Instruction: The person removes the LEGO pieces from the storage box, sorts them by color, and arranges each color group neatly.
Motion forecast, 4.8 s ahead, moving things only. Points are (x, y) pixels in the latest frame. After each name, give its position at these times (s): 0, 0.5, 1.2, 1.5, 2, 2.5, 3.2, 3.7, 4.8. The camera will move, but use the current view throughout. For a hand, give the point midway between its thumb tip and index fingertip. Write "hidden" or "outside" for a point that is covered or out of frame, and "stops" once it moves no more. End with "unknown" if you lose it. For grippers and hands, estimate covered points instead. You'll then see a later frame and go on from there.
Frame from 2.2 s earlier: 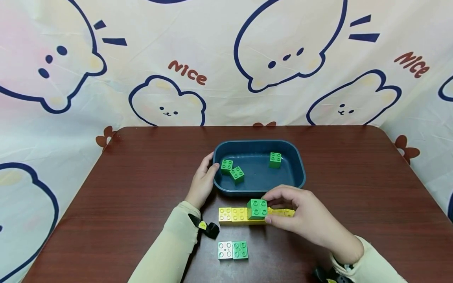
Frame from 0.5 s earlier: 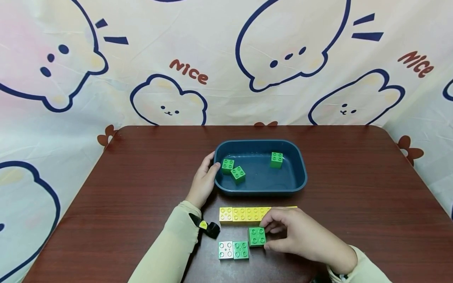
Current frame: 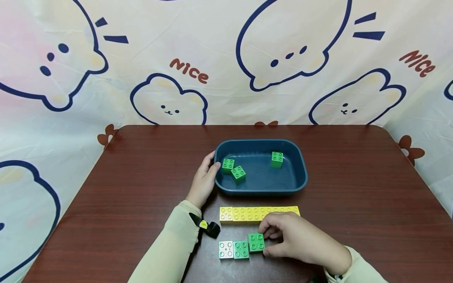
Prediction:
right hand: (256, 245) (255, 248) (255, 249) (255, 249) (255, 248) (259, 233) (257, 197) (250, 187) (239, 174)

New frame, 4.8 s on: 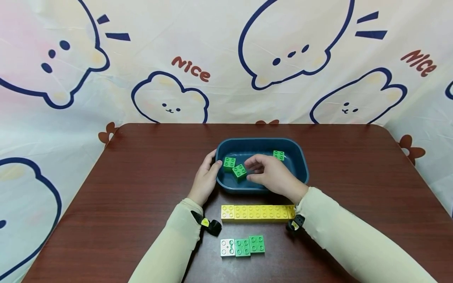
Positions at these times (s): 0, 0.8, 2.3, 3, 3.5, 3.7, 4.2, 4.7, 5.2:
green LEGO brick: (239, 171) (240, 172) (249, 169) (260, 190) (273, 217) (273, 222) (274, 232) (273, 237) (272, 240)
right hand: (241, 172) (237, 172) (248, 170) (261, 191) (274, 219) (275, 224) (274, 233) (273, 239) (271, 242)

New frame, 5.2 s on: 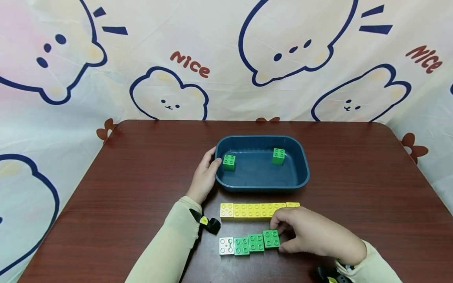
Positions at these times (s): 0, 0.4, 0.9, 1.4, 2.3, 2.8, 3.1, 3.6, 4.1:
right hand: (270, 241) (270, 243) (271, 242) (267, 230) (272, 200) (274, 171) (276, 161) (276, 154) (274, 154)

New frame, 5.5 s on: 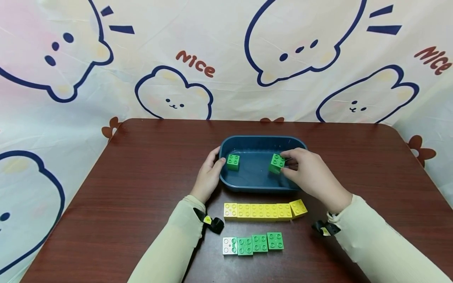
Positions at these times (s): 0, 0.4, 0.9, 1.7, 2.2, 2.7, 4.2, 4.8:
green LEGO brick: (277, 164) (281, 172) (284, 185) (289, 212) (295, 227) (293, 239) (289, 241) (289, 241)
right hand: (276, 163) (279, 172) (284, 186) (289, 214) (293, 228) (290, 240) (282, 220) (266, 200)

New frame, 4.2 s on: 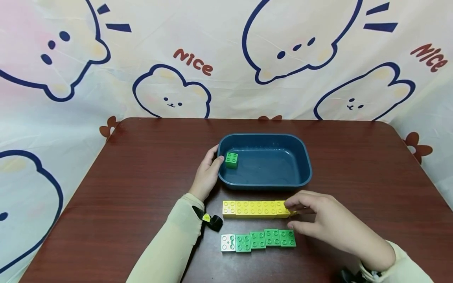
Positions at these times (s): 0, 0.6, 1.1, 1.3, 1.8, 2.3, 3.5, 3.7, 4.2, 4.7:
green LEGO brick: (231, 160) (231, 160) (231, 160) (231, 160) (231, 160) (231, 160) (232, 160) (233, 159) (239, 156) (248, 157)
right hand: (280, 217) (264, 197) (256, 187) (254, 182) (240, 174) (235, 162) (229, 159) (230, 158) (237, 156) (246, 157)

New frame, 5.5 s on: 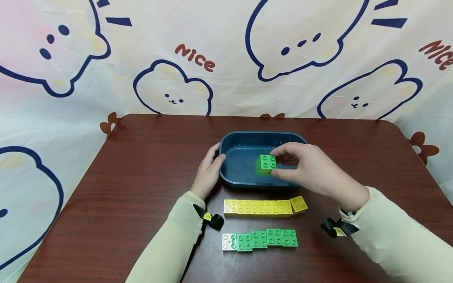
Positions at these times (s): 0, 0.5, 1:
green LEGO brick: (266, 164) (281, 181) (303, 204)
right hand: (268, 166) (282, 183) (303, 205)

